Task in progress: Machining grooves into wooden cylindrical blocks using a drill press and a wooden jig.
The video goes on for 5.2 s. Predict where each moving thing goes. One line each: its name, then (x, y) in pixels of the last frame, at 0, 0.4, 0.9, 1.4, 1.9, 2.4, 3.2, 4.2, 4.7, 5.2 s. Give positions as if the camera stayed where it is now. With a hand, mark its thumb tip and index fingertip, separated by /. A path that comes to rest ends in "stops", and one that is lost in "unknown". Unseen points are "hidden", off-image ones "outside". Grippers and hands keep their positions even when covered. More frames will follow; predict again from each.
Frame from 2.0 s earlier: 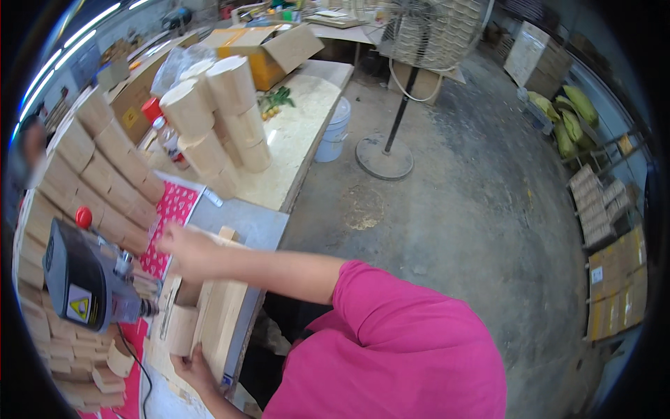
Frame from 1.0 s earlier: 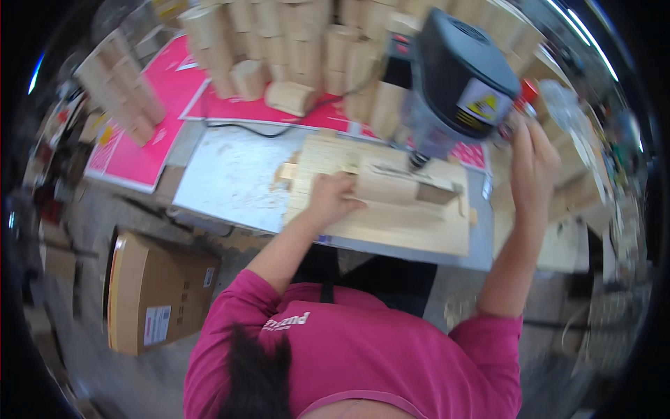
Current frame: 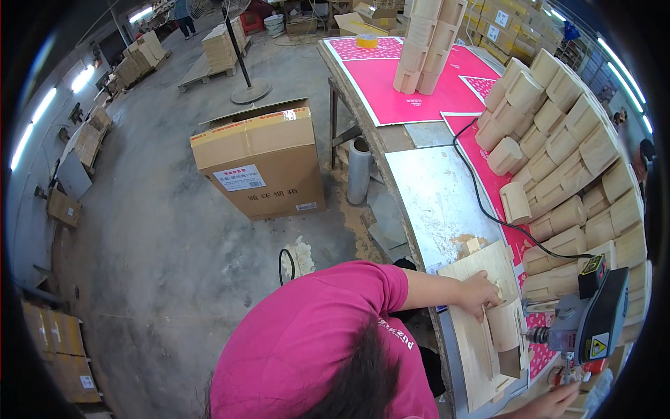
grooved wooden cylinder block: (506, 326) (507, 351) (503, 339) (503, 339) (504, 338) (504, 341) (464, 264) (463, 204) (435, 159) (436, 157)
wooden jig with metal guide: (507, 354) (507, 377) (504, 367) (504, 364) (504, 365) (503, 368) (441, 375) (464, 360) (466, 363) (471, 363)
drill press feed lever with red knob: (565, 377) (571, 375) (582, 371) (555, 370) (561, 378) (602, 360) stops
left hand: (477, 325)/(490, 310) (478, 343)/(489, 331) (475, 335)/(494, 322) (475, 334)/(494, 321) (477, 333)/(492, 318) (477, 336)/(488, 323) (465, 233)/(455, 238) (444, 171)/(463, 182) (434, 163)/(431, 145) (503, 198)/(502, 175)
right hand: (570, 382)/(573, 374) (608, 364)/(610, 352) (596, 369)/(588, 372) (531, 383)/(532, 375) (561, 385)/(556, 380) (586, 358)/(586, 351) (464, 383)/(465, 382) (476, 391)/(483, 386) stops

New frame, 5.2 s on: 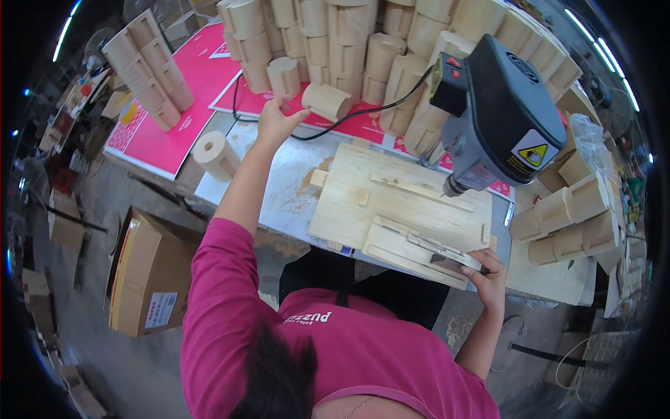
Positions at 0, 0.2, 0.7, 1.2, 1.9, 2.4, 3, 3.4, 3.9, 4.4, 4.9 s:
grooved wooden cylinder block: (327, 102) (327, 102) (328, 104) (300, 118) (367, 233) (363, 243) (390, 251) (414, 244) (417, 202) stops
wooden jig with metal guide: (429, 255) (427, 255) (429, 256) (427, 254) (423, 254) (423, 258) (426, 261) (440, 258) (444, 216) stops
drill press feed lever with red knob: (558, 141) (558, 141) (558, 141) (558, 141) (558, 141) (558, 141) (558, 141) (558, 141) (558, 141) (549, 163) (537, 187)
left hand: (305, 113)/(286, 99) (315, 105)/(295, 88) (324, 119)/(313, 103) (289, 108)/(287, 112) (346, 201)/(350, 203) (343, 218)/(344, 223) (365, 227)/(358, 224) (380, 269)/(381, 235) (385, 223)/(390, 194) (382, 223)/(388, 198) (381, 223)/(387, 200)
right hand: (462, 271)/(467, 257) (459, 273)/(465, 258) (457, 274)/(462, 258) (456, 271)/(462, 258) (452, 267)/(457, 252) (451, 266)/(455, 250) (450, 265)/(454, 250) (455, 264)/(475, 243) (455, 224)/(472, 218) (539, 170)/(548, 155) (551, 170)/(545, 184)

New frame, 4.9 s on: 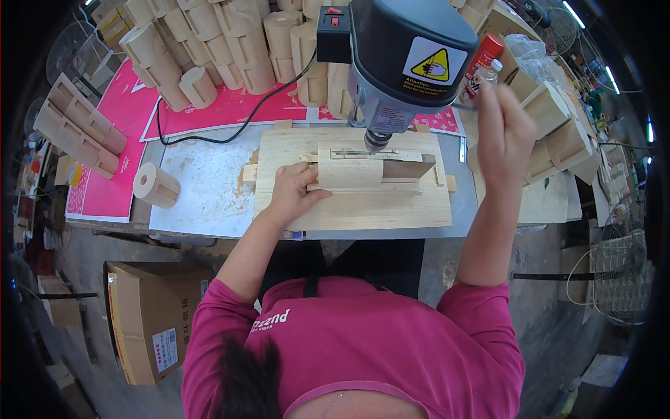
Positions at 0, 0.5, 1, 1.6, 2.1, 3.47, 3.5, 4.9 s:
grooved wooden cylinder block: (350, 167) (350, 167) (375, 165) (375, 165) (365, 169) (284, 209) (292, 213) (367, 162)
wooden jig with metal guide: (388, 171) (387, 171) (411, 171) (412, 169) (402, 173) (371, 216) (370, 220) (404, 168)
drill press feed lever with red knob: (466, 107) (435, 133) (470, 36) (443, 134) (449, 116) hidden hidden hidden
left hand: (327, 197)/(325, 172) (328, 196)/(327, 173) (350, 194)/(347, 173) (350, 194)/(348, 175) (344, 196)/(336, 181) (256, 192)/(254, 216) (261, 193)/(258, 217) (341, 193)/(337, 166)
right hand: (483, 86)/(483, 104) (432, 161)/(424, 156) (464, 19)/(461, 29) (444, 163)/(434, 159) (459, 121)/(459, 128) (414, 216)/(416, 198) (412, 218)/(413, 200) (411, 166)/(416, 149)

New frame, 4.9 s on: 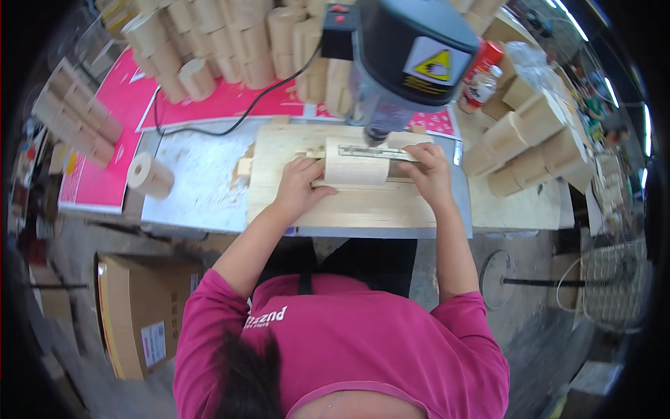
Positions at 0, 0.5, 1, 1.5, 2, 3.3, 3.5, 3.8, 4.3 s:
grooved wooden cylinder block: (357, 162) (343, 165) (344, 163) (342, 163) (341, 163) (368, 163) (357, 168) (354, 167) (356, 181)
wooden jig with metal guide: (394, 169) (380, 172) (382, 170) (380, 171) (379, 170) (401, 169) (391, 170) (392, 170) (394, 192)
drill press feed lever with red knob: hidden hidden hidden (461, 86) (427, 128) (430, 130) (421, 128) (418, 71) (439, 57)
left hand: (331, 193)/(327, 166) (317, 197)/(312, 167) (319, 195)/(315, 169) (319, 196)/(316, 170) (318, 196)/(316, 169) (342, 194)/(336, 169) (336, 193)/(327, 179) (335, 194)/(329, 180) (332, 204)/(329, 186)
right hand: (400, 168)/(406, 150) (389, 168)/(393, 151) (471, 76)/(476, 62) (473, 83)/(470, 94) (416, 159)/(413, 148) (418, 162)/(416, 155) (428, 147)/(432, 143) (447, 27)/(448, 36) (412, 190)/(415, 174)

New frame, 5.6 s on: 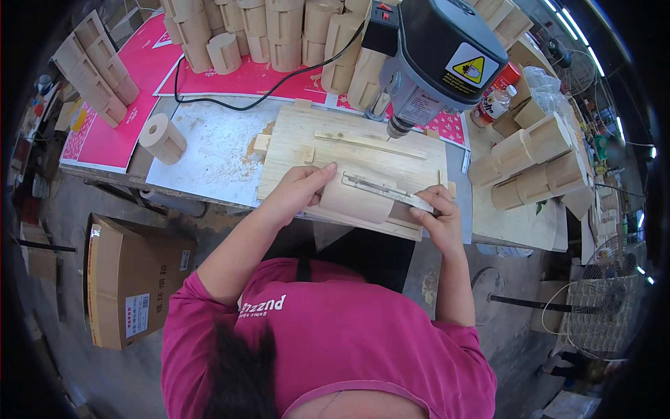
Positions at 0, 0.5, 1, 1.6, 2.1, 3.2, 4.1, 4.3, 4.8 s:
grooved wooden cylinder block: (358, 193) (382, 159) (364, 153) (362, 153) (361, 153) (384, 158) (383, 156) (367, 168) (239, 156)
wooden jig with metal guide: (395, 213) (413, 174) (401, 166) (399, 165) (398, 166) (415, 169) (418, 168) (404, 193) (369, 236)
drill press feed lever with red knob: hidden hidden hidden (493, 114) (449, 135) (449, 134) hidden hidden hidden
left hand: (336, 167)/(332, 190) (354, 190)/(354, 150) (337, 181)/(336, 152) (335, 181)/(337, 153) (335, 179)/(336, 152) (356, 183)/(354, 159) (360, 180)/(356, 158) (337, 184)/(337, 164) (195, 147)/(209, 154)
right hand: (410, 213)/(413, 198) (427, 174)/(434, 160) (464, 139)/(472, 128) (499, 106)/(494, 120) (442, 160)/(438, 153) (439, 159)/(433, 152) (436, 157)/(438, 140) (428, 188)/(430, 176) (394, 213)/(394, 216)

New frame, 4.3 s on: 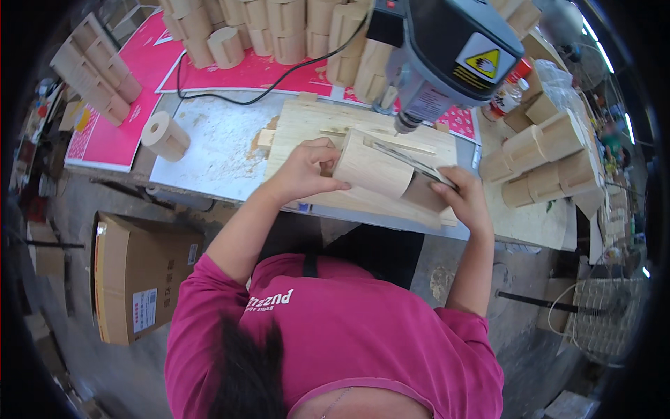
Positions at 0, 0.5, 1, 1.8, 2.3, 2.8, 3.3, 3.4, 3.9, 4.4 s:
grooved wooden cylinder block: (374, 164) (241, 154) (135, 114) (147, 115) (140, 116) stops
grooved wooden cylinder block: (226, 47) (226, 47) (226, 47) (226, 47) (226, 47) (229, 51) (236, 57) (242, 60) (267, 141) (318, 167)
wooden jig with metal guide: (412, 191) (376, 234) (379, 229) (375, 233) (373, 236) (373, 235) (372, 233) (371, 232) (367, 244) (387, 192)
left hand: (343, 182)/(342, 160) (195, 147)/(210, 153) (134, 113)/(120, 118) (150, 103)/(132, 103) (222, 52)/(205, 42) (236, 63)/(216, 56) (237, 64)/(221, 51) (241, 66)/(225, 53) (260, 122)/(267, 101) (328, 159)/(332, 140)
right hand: (437, 185)/(440, 173) (402, 210)/(401, 213) (403, 209)/(402, 208) (401, 213)/(403, 214) (401, 215)/(402, 213) (401, 222)/(401, 217) (396, 220)/(395, 214) (394, 220)/(393, 213) (404, 241)/(403, 225) (423, 196)/(426, 181)

